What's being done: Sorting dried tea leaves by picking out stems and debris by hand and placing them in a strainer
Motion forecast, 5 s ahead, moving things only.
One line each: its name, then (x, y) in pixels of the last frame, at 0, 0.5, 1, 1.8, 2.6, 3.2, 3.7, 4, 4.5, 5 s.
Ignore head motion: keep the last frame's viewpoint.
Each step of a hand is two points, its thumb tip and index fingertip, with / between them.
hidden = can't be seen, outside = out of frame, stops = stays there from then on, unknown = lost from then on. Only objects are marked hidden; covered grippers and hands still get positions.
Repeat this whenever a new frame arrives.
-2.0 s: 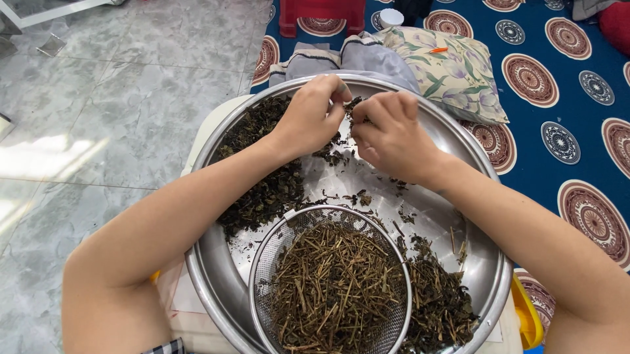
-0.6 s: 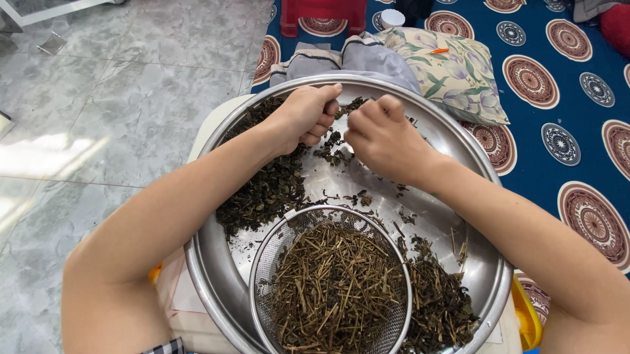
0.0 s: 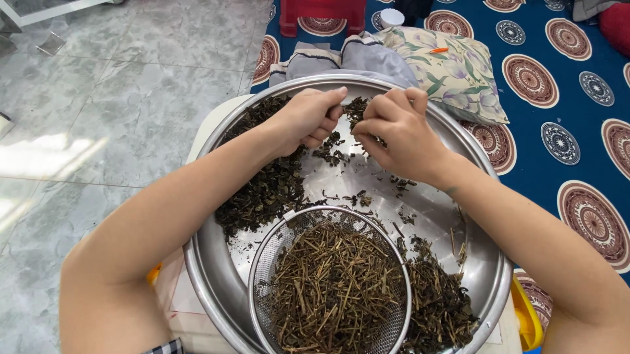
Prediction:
small handful of picked tea stems: hidden hidden (343, 136) hidden hidden hidden hidden (339, 121) stops
left hand: (347, 90)/(336, 116) (349, 91)/(339, 117) (353, 86)/(370, 137) (338, 70)/(327, 103) (349, 85)/(350, 128) (337, 71)/(342, 110) (337, 77)/(340, 114) (346, 86)/(356, 131) (333, 78)/(336, 111) (348, 80)/(348, 126)
right hand: (355, 134)/(361, 133) (358, 131)/(368, 142) (354, 123)/(355, 124) (369, 135)/(367, 132) (358, 108)/(357, 106) (350, 134)/(351, 127) (352, 113)/(357, 114) (342, 119)/(347, 117) (356, 122)/(367, 132) (340, 119)/(347, 122)

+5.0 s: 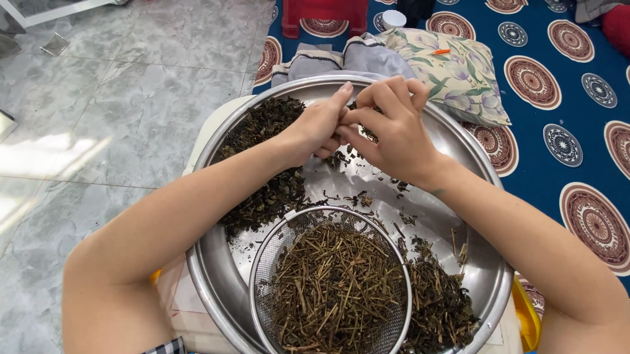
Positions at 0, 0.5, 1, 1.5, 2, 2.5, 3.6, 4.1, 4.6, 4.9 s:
left hand: (350, 81)/(349, 127) (328, 65)/(334, 103) (332, 68)/(337, 107) (333, 68)/(339, 108) (333, 73)/(339, 113) (341, 80)/(342, 116) (340, 80)/(342, 116) (338, 80)/(341, 115) stops
right hand: (342, 120)/(349, 122) (367, 122)/(359, 124) (357, 129)/(362, 127) (358, 135)/(357, 131) (356, 116)/(364, 123) (367, 108)/(360, 108) (370, 114)/(359, 111) (358, 122)/(354, 117) (349, 129)/(354, 123) (345, 117)/(355, 120)

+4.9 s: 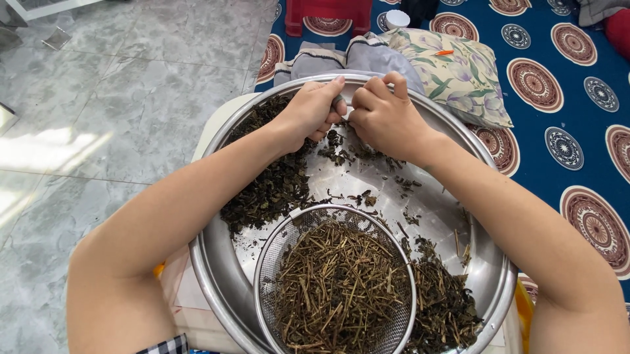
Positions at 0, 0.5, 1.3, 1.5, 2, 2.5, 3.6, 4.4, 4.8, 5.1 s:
small handful of picked tea stems: hidden (335, 104) (329, 97) (328, 96) (324, 92) (327, 91) (327, 92) (333, 109) (323, 87) (323, 87)
left hand: (342, 75)/(346, 110) (344, 69)/(349, 109) (340, 71)/(347, 104) (334, 67)/(341, 101) (324, 61)/(335, 95) (328, 61)/(338, 96) (328, 62)/(340, 96) (342, 61)/(347, 99) (322, 59)/(332, 91) (324, 59)/(334, 92)
right hand: (350, 117)/(360, 120) (339, 103)/(336, 100) (355, 111)/(358, 108) (357, 94)/(357, 96) (343, 110)/(340, 106) (355, 108)/(358, 119) (352, 112)/(354, 115) (330, 100)/(335, 100) (345, 132)/(347, 134) (350, 117)/(356, 127)

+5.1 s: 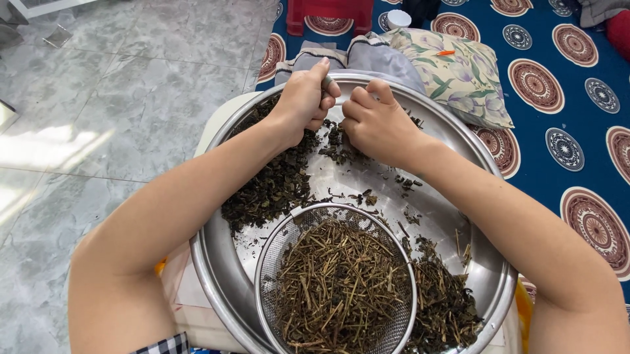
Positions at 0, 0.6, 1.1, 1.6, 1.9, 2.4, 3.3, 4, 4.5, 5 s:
small handful of picked tea stems: (325, 87) (336, 105) (328, 93) (328, 92) (329, 91) hidden hidden (351, 118) hidden hidden
left hand: (326, 59)/(335, 91) (347, 78)/(347, 106) (333, 69)/(344, 95) (333, 68)/(344, 95) (334, 67)/(344, 95) (334, 67)/(344, 95) (335, 67)/(345, 95) (359, 85)/(362, 130) (348, 79)/(350, 113) (342, 75)/(346, 107)
right hand: (351, 117)/(357, 127) (341, 104)/(343, 101) (371, 120)/(364, 121) (360, 126)/(356, 124) (352, 117)/(362, 128) (358, 117)/(366, 127) (353, 126)/(363, 130) (356, 121)/(366, 120) (365, 144)/(368, 138) (367, 130)/(368, 125)

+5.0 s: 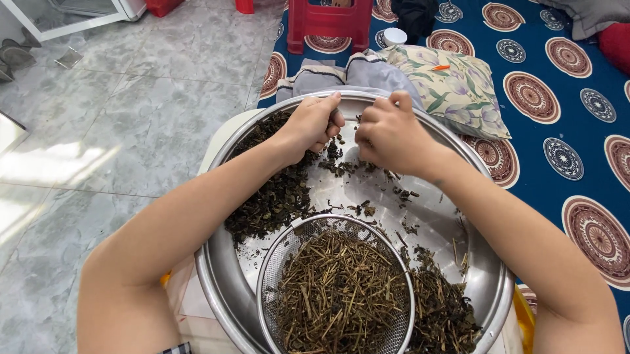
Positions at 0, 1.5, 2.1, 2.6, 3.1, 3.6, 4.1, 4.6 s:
small cluster of dark tea leaves: (336, 160) (336, 160) (336, 160) (336, 160) (336, 160) (331, 158) (325, 151) (323, 152)
left hand: (338, 93)/(343, 123) (333, 84)/(341, 114) (334, 85)/(342, 115) (335, 85)/(343, 114) (334, 90)/(339, 123) (332, 79)/(331, 111) stops
right hand: (363, 143)/(364, 139) (359, 134)/(347, 132) (361, 129)/(352, 130) (357, 131)/(360, 132) (352, 111)/(354, 115) (337, 169)/(349, 155) (339, 151)/(344, 144) (348, 143)/(344, 148)

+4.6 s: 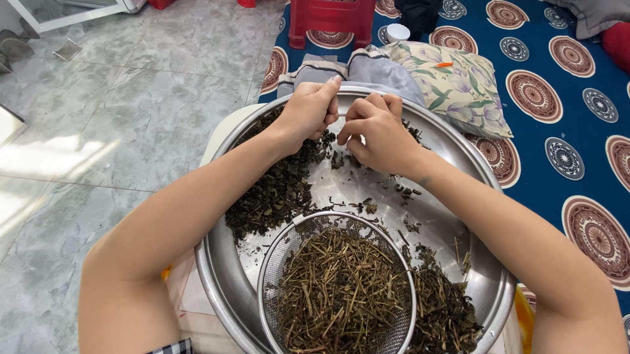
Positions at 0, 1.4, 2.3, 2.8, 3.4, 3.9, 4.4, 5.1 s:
left hand: (338, 76)/(336, 109) (393, 178)/(380, 148) (360, 147)/(347, 127) (317, 140)/(319, 123) (322, 130)/(328, 123) (356, 125)/(356, 116) (359, 120)/(357, 114) (358, 109)/(360, 110)
right hand: (351, 140)/(347, 145) (382, 103)/(384, 105) (376, 107)/(377, 109) (377, 106)/(380, 107) (393, 116)/(388, 115) (389, 119)/(379, 119) (391, 110)/(382, 104) (374, 128)/(378, 122)

